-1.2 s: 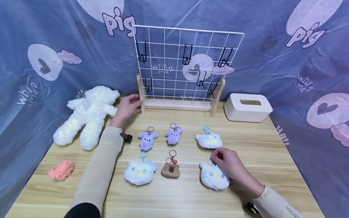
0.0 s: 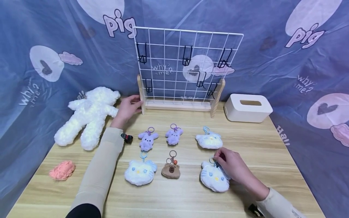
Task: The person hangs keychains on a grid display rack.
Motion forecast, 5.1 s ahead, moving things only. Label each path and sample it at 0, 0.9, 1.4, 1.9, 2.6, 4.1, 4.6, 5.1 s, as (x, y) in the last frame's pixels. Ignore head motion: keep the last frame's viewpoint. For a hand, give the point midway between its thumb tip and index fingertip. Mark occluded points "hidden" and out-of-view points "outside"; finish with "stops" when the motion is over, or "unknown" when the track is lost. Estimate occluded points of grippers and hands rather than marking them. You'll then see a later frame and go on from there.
white plush cat keychain: (215, 177) (215, 174) (215, 166) (216, 152) (219, 134) (220, 119) (215, 116) (210, 113)
right hand: (219, 160) (225, 154) (228, 151) (230, 143) (236, 120) (236, 106) (229, 103) (223, 99)

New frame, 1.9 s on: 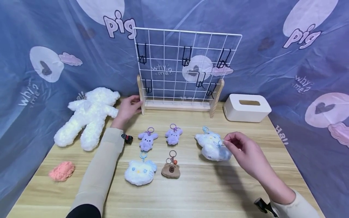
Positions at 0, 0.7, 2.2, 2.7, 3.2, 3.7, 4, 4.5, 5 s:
white plush cat keychain: (216, 151) (219, 133) (219, 119) (214, 116) (210, 113) (206, 113) (205, 111) (204, 109) (203, 108)
right hand: (229, 143) (235, 119) (235, 105) (228, 102) (222, 99) (218, 98) (218, 97) (219, 95) (218, 93)

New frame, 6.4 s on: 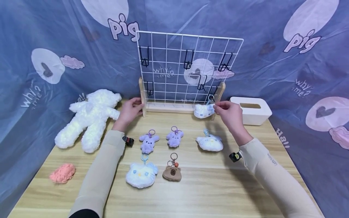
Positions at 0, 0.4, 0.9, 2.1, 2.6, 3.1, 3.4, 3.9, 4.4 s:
right hand: (219, 106) (211, 113) (200, 123) (183, 142) (179, 151) (176, 156) stops

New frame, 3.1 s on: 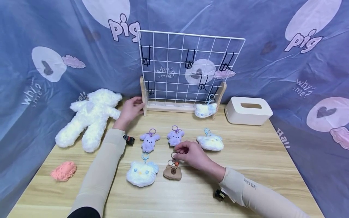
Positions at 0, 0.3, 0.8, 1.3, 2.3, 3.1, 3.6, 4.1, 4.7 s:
brown plush capybara keychain: (173, 173) (172, 173) (173, 173) (173, 172) (173, 172) (173, 172) (173, 172) (173, 170) (175, 166)
right hand: (177, 155) (177, 156) (176, 158) (176, 158) (177, 157) (180, 154) (182, 155) (183, 154) (184, 150)

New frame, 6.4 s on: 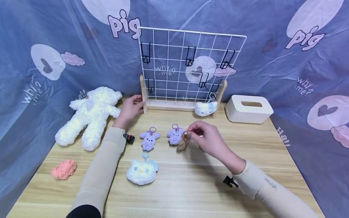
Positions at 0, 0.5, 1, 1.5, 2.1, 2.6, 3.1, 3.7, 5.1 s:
brown plush capybara keychain: (183, 144) (190, 135) (197, 128) (201, 120) (203, 109) (204, 105) (204, 103) (203, 102) (203, 99)
right hand: (192, 134) (199, 125) (206, 116) (211, 106) (214, 96) (215, 90) (214, 88) (212, 86) (211, 83)

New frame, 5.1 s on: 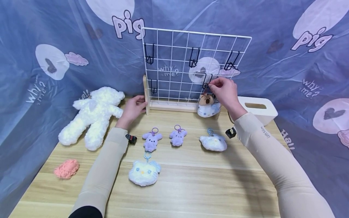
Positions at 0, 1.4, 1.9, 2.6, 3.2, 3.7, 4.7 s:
right hand: (215, 84) (216, 83) (208, 89) (188, 109) (172, 127) (163, 140) (152, 156)

